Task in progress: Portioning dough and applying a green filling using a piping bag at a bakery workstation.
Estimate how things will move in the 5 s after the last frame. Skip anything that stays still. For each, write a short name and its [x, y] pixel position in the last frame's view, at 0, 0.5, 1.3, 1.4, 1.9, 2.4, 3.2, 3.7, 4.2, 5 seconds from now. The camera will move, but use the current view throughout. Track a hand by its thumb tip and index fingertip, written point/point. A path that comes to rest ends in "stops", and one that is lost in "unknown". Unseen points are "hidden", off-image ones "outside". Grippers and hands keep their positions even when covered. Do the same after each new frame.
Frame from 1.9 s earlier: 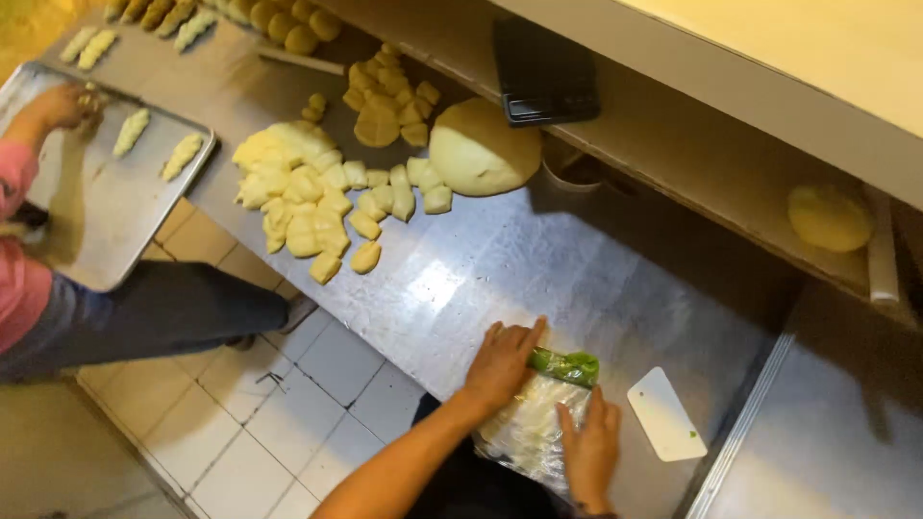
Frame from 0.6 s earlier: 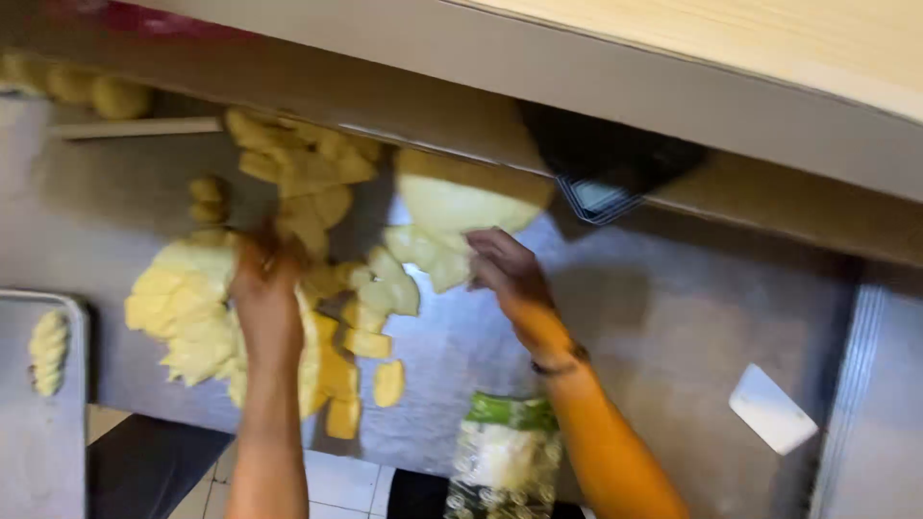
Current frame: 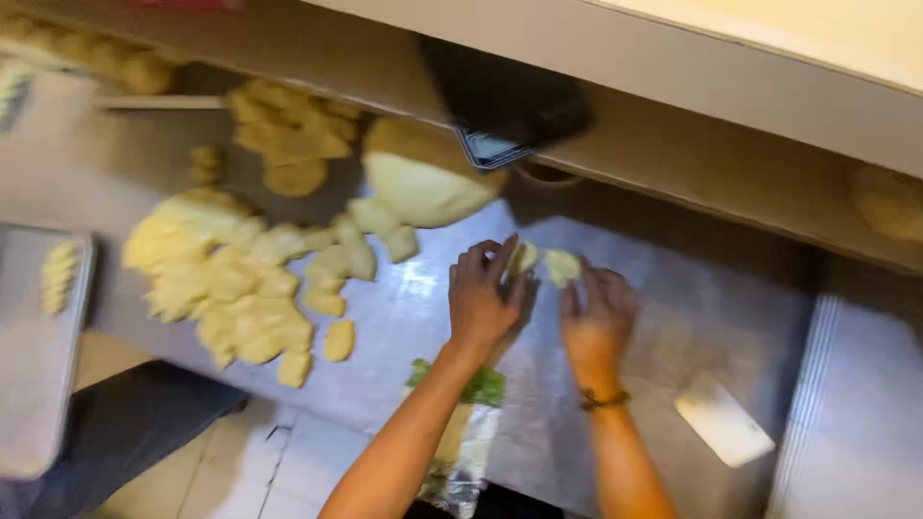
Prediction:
small star-shaped dough piece: hidden hidden [568, 263] [625, 274] [615, 271] stops
squarish dough piece: hidden hidden hidden hidden [477, 302] [484, 247] [492, 251] stops
larger oblong dough piece: hidden hidden hidden hidden [517, 345] [661, 269] [666, 286] stops
tapered dough piece: hidden hidden hidden hidden hidden hidden hidden [271, 312] [497, 287] [494, 297]
flat dough piece: hidden hidden hidden hidden hidden hidden hidden [439, 347] [533, 291] [529, 307]
left hand: [519, 267]/[510, 234] [326, 217]/[320, 200] [181, 212]/[210, 206] [205, 218]/[253, 211] [472, 312]/[462, 294] [496, 291]/[477, 249] [311, 224]/[291, 190] [248, 319]/[258, 300] [492, 343]/[497, 315] [292, 144]/[292, 126]
right hand: [561, 281]/[574, 254] [380, 213]/[372, 190] [574, 268]/[582, 257] [613, 288]/[631, 277] [536, 354]/[531, 329] [634, 299]/[650, 280] [337, 191]/[321, 172] [462, 349]/[447, 331] [515, 329]/[528, 298] [359, 174]/[356, 162]

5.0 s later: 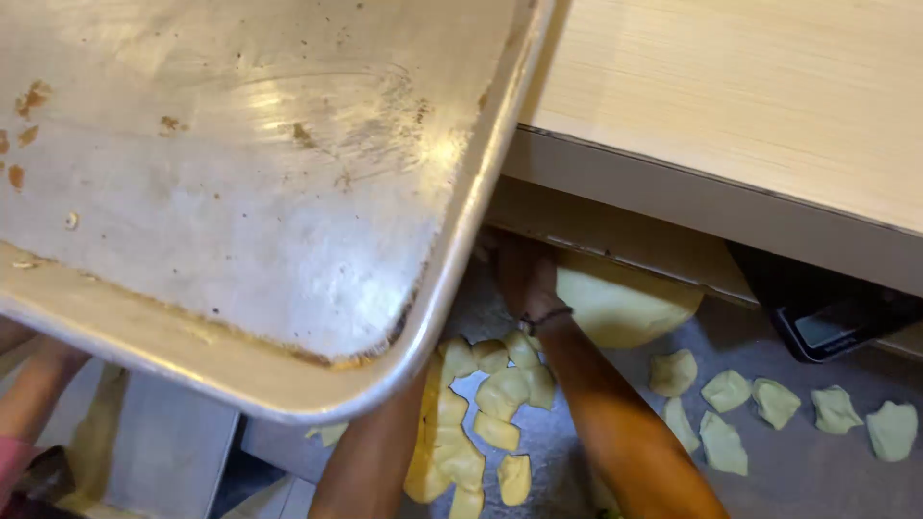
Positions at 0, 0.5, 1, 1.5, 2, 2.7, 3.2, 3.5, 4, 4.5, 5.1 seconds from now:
small oval dough piece: hidden hidden hidden hidden hidden [585, 478] [849, 499] outside outside stops
small angular dough piece: hidden [508, 360] [798, 477] [773, 473] stops
narrow dough piece: hidden [667, 398] [873, 500] [821, 474] stops
left hand: [451, 239]/[446, 214] [488, 369]/[485, 325] outside/[823, 495] [493, 377]/[487, 358] [444, 239]/[444, 217] [583, 481]/[592, 462] [757, 518]/[727, 440] [629, 440]/[606, 395] [420, 245]/[406, 221] [358, 168]/[353, 142] [531, 342]/[533, 306]
right hand: [495, 256]/[491, 241] [693, 407]/[670, 383] [837, 506]/[860, 493] [807, 454]/[823, 436] [466, 257]/[467, 234] outside outside/[891, 507] outside [525, 325]/[534, 295] [393, 254]/[400, 234] [582, 418]/[592, 378]

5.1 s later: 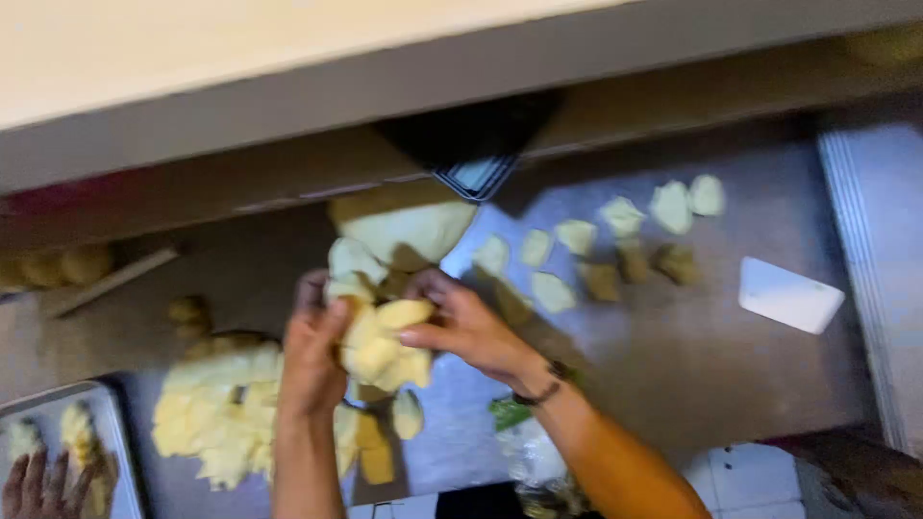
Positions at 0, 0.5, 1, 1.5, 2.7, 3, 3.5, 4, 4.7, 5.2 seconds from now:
small dough wedge: hidden [742, 359] [706, 271] stops
small dough chunk: hidden hidden hidden [736, 315] [703, 316] [715, 317] stops
small dough chunk: hidden [601, 336] [594, 370] [595, 390] [636, 322] stops
pointed dough piece: [401, 360] [742, 389] [742, 389] [742, 389] [742, 389] [742, 389] [742, 389] [737, 381] [692, 441] [590, 350]
yellow dough chunk: [378, 358] [704, 398] [704, 398] [704, 398] [704, 398] [704, 398] [704, 398] [680, 424] [645, 464] [507, 504]
yellow dough chunk: [368, 334] [699, 376] [699, 376] [699, 376] [699, 376] [699, 376] [699, 376] [664, 420] [608, 491] outside
left hand: [344, 305]/[339, 273] [610, 342]/[597, 329] [592, 383]/[587, 360] [599, 380]/[589, 353] [642, 364]/[637, 338] [646, 373]/[639, 346] [603, 380]/[597, 359] [689, 377]/[671, 342] [606, 498]/[600, 462] outside/[464, 489]
right hand: [406, 341]/[406, 304] [742, 361]/[759, 344] [711, 304]/[713, 274] [714, 329]/[725, 296] [702, 308]/[705, 298] [722, 291]/[721, 292] outside unknown

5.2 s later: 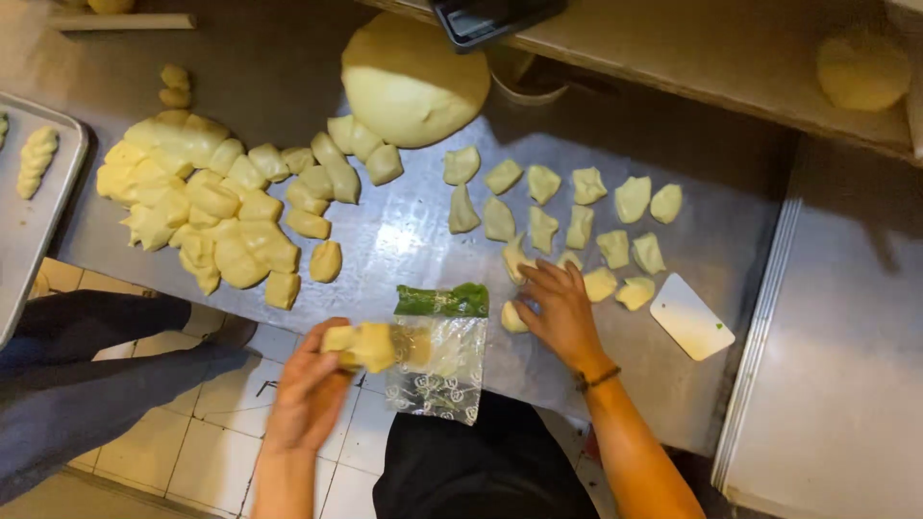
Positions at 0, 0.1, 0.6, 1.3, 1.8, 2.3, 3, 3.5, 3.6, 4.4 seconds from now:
plastic bag of green filling: [440, 350] [440, 350] [440, 350] [440, 350] [440, 350] [440, 350] [440, 350] [440, 350] [440, 350] [468, 345]
yellow dough chunk: [375, 346] [412, 342] [526, 276] [492, 262] stops
yellow dough chunk: [340, 340] [370, 338] [383, 258] [429, 252] [444, 251] stops
rounded dough piece: [513, 316] [513, 316] [513, 316] [503, 316] [619, 384] [543, 354] [552, 345] [488, 302] [457, 279] [445, 203]
left hand: [337, 357]/[346, 323] [375, 349]/[381, 317] [405, 269]/[393, 243] [458, 277]/[453, 242] [543, 361]/[548, 337] [559, 367]/[558, 343] [558, 359]/[558, 336] [499, 324]/[485, 293] [460, 299]/[452, 274] [452, 324]/[422, 276]
right hand: [526, 295]/[530, 286] [515, 306]/[520, 289] [497, 280]/[514, 258] [501, 336]/[525, 292] [609, 390]/[633, 365] [575, 406]/[613, 357] [586, 396]/[597, 364] [590, 378]/[599, 347] [586, 382]/[596, 350] [510, 360]/[535, 329]

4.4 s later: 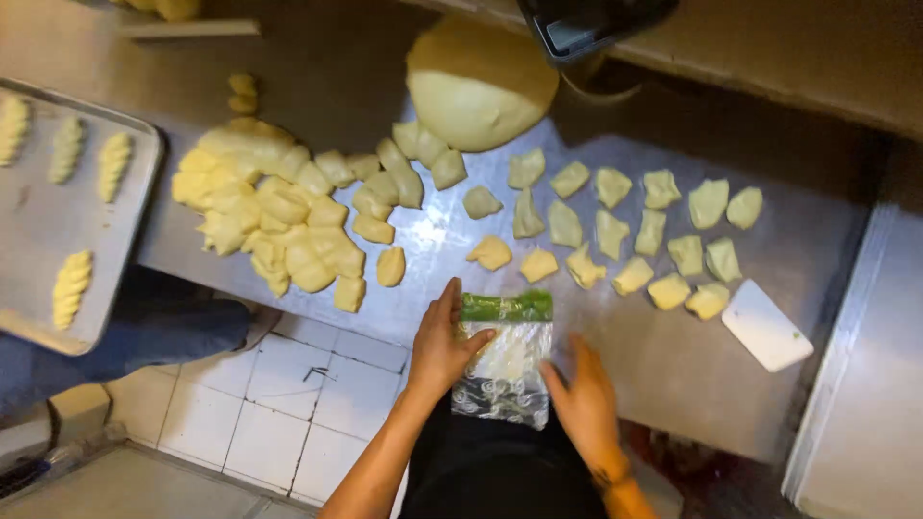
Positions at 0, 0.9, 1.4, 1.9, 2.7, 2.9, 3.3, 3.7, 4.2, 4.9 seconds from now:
plastic bag of green filling: [505, 355] [524, 392] [579, 414] [574, 407] [565, 389] [562, 384] [563, 384] [559, 384] [560, 381] [594, 370]
left hand: [487, 331]/[456, 281] [562, 353]/[545, 332] [610, 393]/[599, 362] [603, 383]/[591, 360] [589, 347]/[584, 341] [575, 328]/[576, 337] [572, 333]/[576, 343] [572, 335]/[576, 341] [567, 331]/[574, 333] [616, 342]/[606, 342]
right hand: [545, 368]/[572, 336] [541, 370]/[555, 336] [608, 380]/[598, 353] [608, 373]/[597, 347] [628, 325]/[622, 313] [739, 250]/[744, 223] [749, 231]/[753, 212] [742, 212]/[754, 200] [751, 219]/[748, 200] [639, 334]/[618, 305]

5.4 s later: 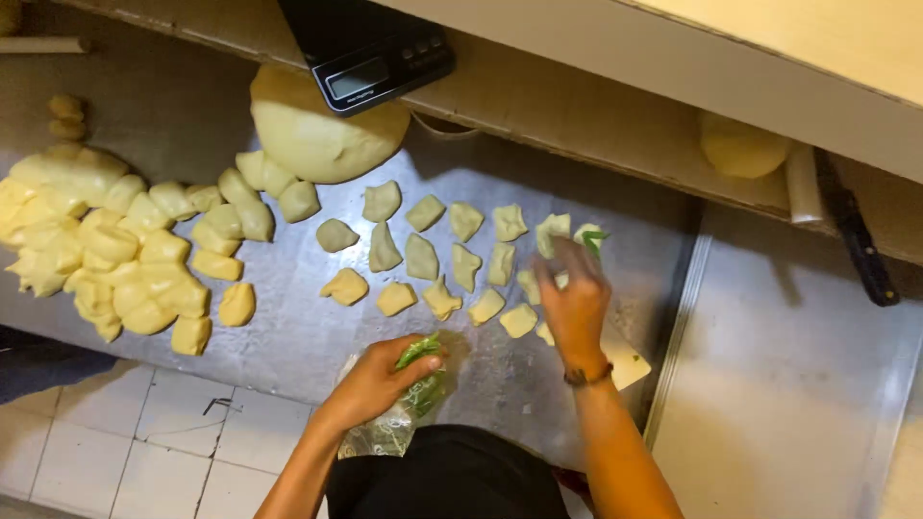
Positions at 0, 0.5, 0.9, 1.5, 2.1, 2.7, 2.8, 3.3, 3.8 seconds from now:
plastic bag of green filling: [404, 396] [418, 386] [400, 392] [407, 387] [402, 391] [401, 396] [401, 396] [401, 384] [412, 363]
left hand: [439, 362]/[442, 353] [439, 348]/[434, 352] [427, 350]/[427, 351] [430, 374]/[427, 345] [417, 346]/[406, 353] [420, 363]/[399, 373] [421, 363]/[402, 374] [418, 359]/[417, 354] [411, 339]/[423, 331]
right hand: [524, 267]/[534, 249] [482, 315]/[479, 273] [461, 297]/[461, 283] [461, 318]/[460, 281] [424, 369]/[443, 359] [419, 357]/[396, 334] [419, 356]/[397, 338] [449, 256]/[458, 217] [420, 344]/[397, 305]

